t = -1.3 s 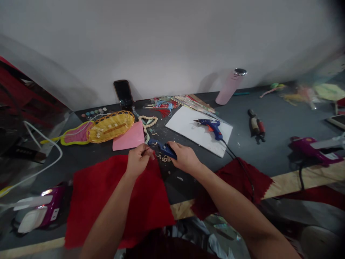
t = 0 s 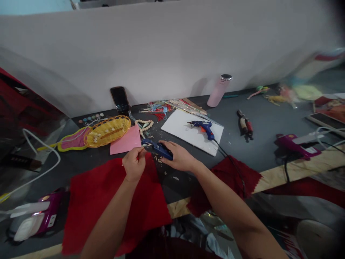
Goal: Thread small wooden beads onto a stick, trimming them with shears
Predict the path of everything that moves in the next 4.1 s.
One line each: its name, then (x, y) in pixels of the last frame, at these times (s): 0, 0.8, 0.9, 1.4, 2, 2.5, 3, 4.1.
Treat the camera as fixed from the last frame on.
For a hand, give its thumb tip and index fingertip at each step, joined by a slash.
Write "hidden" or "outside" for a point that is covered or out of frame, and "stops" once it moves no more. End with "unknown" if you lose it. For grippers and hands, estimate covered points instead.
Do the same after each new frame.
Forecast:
blue-handled shears: (159, 149) (156, 122) (163, 123) stops
thin wooden stick: (139, 153) (131, 151) (133, 152) (138, 153) (136, 153) (135, 152) (136, 151) (142, 167)
left hand: (143, 150)/(144, 149) (144, 148)/(144, 147) (146, 148)/(146, 148) (155, 153)/(156, 153) (150, 150)/(151, 152) (150, 149)/(150, 150) (150, 149)/(151, 149) (149, 152)/(149, 146)
right hand: (163, 160)/(159, 142) (157, 129)/(157, 125) (155, 134)/(155, 135) (158, 150)/(163, 157) (157, 151)/(158, 160) (166, 148)/(161, 148) (170, 142)/(167, 142) (165, 146)/(162, 147)

